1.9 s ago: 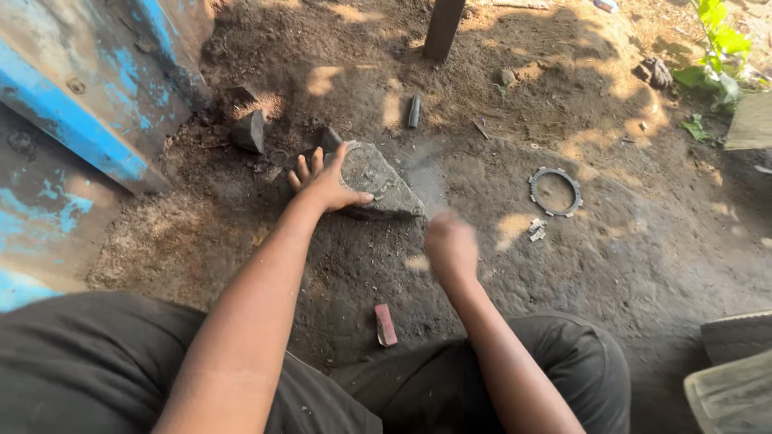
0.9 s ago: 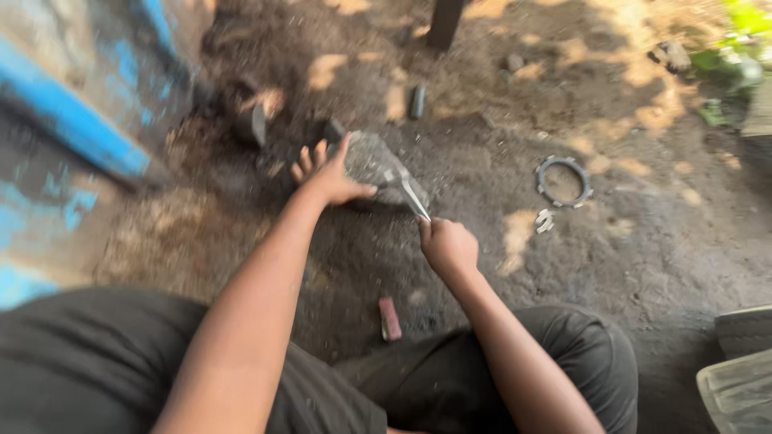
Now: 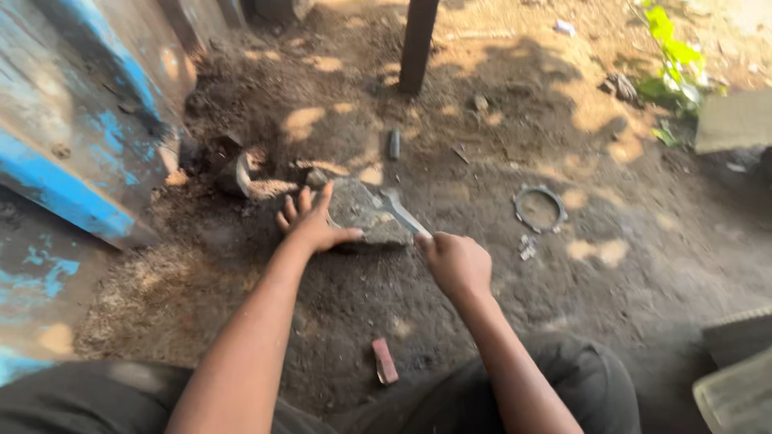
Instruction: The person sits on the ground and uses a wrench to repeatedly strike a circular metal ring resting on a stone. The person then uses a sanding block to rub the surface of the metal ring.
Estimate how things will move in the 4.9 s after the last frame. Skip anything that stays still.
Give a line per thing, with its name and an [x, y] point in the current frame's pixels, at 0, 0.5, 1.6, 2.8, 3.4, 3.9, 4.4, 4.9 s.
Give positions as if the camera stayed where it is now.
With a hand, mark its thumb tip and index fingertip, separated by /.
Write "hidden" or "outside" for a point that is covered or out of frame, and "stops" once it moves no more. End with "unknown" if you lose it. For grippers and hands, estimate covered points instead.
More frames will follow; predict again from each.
steel open-end wrench: [409, 222] [426, 205] [413, 213] [458, 177] [397, 237] [439, 172] [398, 245] [453, 163]
right hand: [424, 238]/[435, 255] [429, 236]/[435, 250] [419, 239]/[423, 248] [458, 213]/[444, 230] [421, 231]/[421, 246] [429, 213]/[427, 229] [419, 230]/[422, 251] [436, 215]/[439, 230]

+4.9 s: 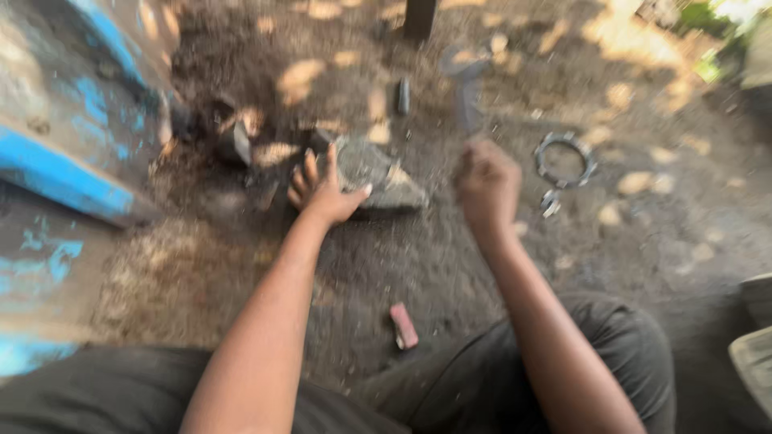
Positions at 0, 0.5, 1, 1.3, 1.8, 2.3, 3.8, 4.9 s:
steel open-end wrench: [470, 115] [418, 189] [459, 152] [456, 153] [456, 154] [458, 176] [427, 171] [434, 179]
right hand: [452, 174]/[456, 190] [437, 194]/[453, 208] [444, 180]/[447, 186] [448, 184]/[451, 201] [437, 188]/[445, 209] [452, 189]/[451, 198] [436, 201]/[436, 224] [436, 204]/[441, 218]

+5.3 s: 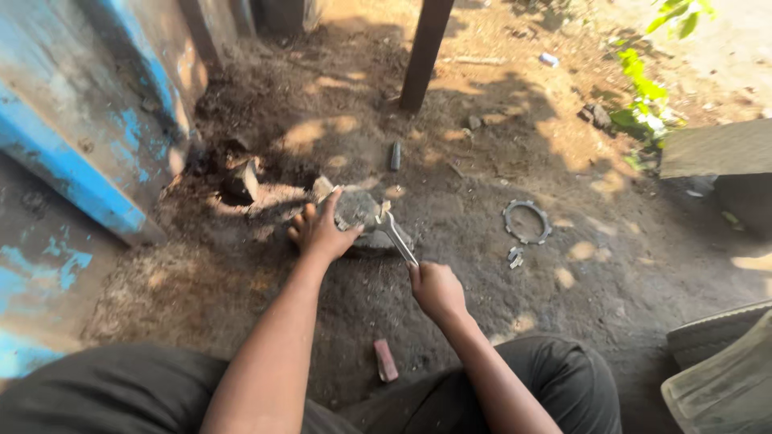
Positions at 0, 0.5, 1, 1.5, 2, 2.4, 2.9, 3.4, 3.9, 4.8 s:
steel open-end wrench: [402, 245] [459, 219] [412, 223] [394, 255] [443, 215] [429, 215] [390, 261] [391, 248] [425, 194] [392, 238]
right hand: [412, 257]/[418, 273] [437, 245]/[433, 259] [422, 252]/[427, 270] [406, 265]/[417, 285] [426, 244]/[424, 264] [427, 235]/[427, 252] [401, 275]/[407, 296] [398, 261]/[405, 285] [414, 237]/[415, 253] [405, 253]/[415, 271]

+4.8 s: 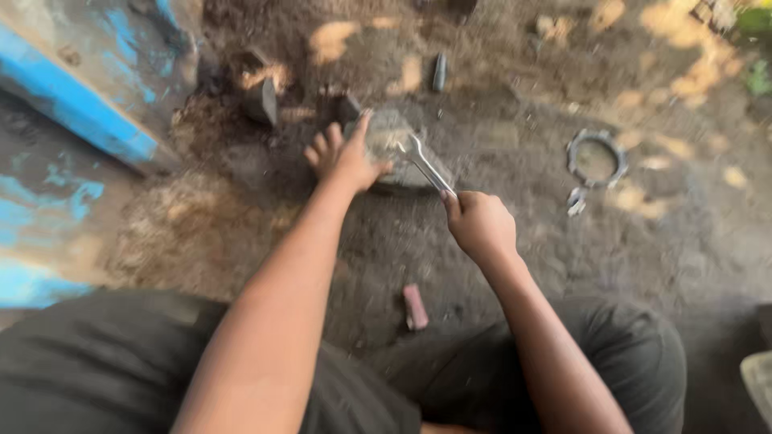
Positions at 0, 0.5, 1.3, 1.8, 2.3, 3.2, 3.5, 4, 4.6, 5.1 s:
steel open-end wrench: [432, 172] [494, 140] [472, 139] [436, 194] [485, 163] [440, 181] [435, 197] [474, 127] [458, 175] [483, 141]
left hand: [392, 165]/[364, 112] [391, 162]/[348, 116] [391, 164]/[348, 120] [390, 161]/[347, 119] [387, 159]/[345, 118] [389, 169]/[375, 114] [391, 169]/[372, 111] [391, 169]/[372, 111] [395, 166]/[362, 113] [386, 160]/[354, 111]
right hand: [446, 191]/[456, 210] [495, 159]/[487, 182] [469, 184]/[466, 194] [446, 202]/[460, 214] [482, 189]/[471, 205] [452, 194]/[458, 213] [451, 195]/[461, 212] [466, 176]/[464, 192] [466, 190]/[459, 206] [478, 177]/[471, 194]

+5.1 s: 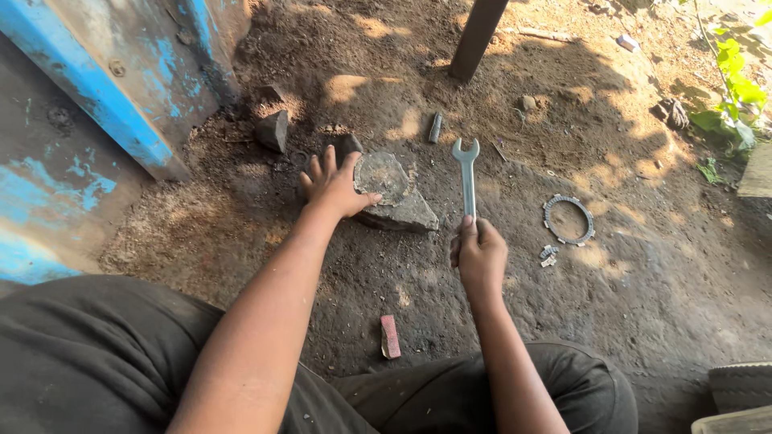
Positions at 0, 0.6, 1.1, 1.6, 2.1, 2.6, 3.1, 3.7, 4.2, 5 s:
steel open-end wrench: [468, 193] [409, 229] [470, 167] [411, 221] [489, 193] [436, 197] [417, 235] [438, 222] [463, 184] [449, 196]
right hand: [461, 225]/[453, 240] [428, 241]/[429, 265] [458, 217]/[448, 232] [424, 229]/[430, 244] [456, 224]/[455, 236] [446, 227]/[453, 239] [431, 240]/[440, 256] [438, 240]/[436, 255] [458, 220]/[448, 234] [450, 220]/[445, 243]

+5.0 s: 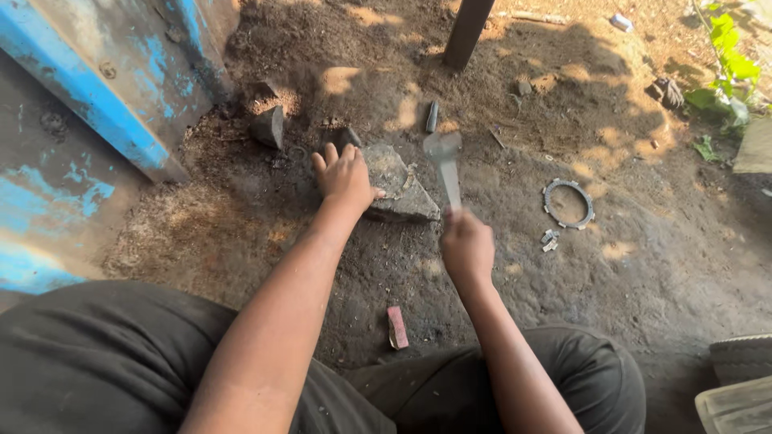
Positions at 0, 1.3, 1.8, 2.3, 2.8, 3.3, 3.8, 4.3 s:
steel open-end wrench: [450, 184] [423, 217] [439, 197] [453, 192] [450, 182] [420, 222] [452, 182] [419, 216]
right hand: [452, 209]/[448, 232] [444, 215]/[452, 230] [444, 223]/[449, 239] [455, 215]/[447, 216] [448, 215]/[444, 233] [438, 230]/[445, 240] [437, 227]/[440, 237] [438, 235]/[445, 246]

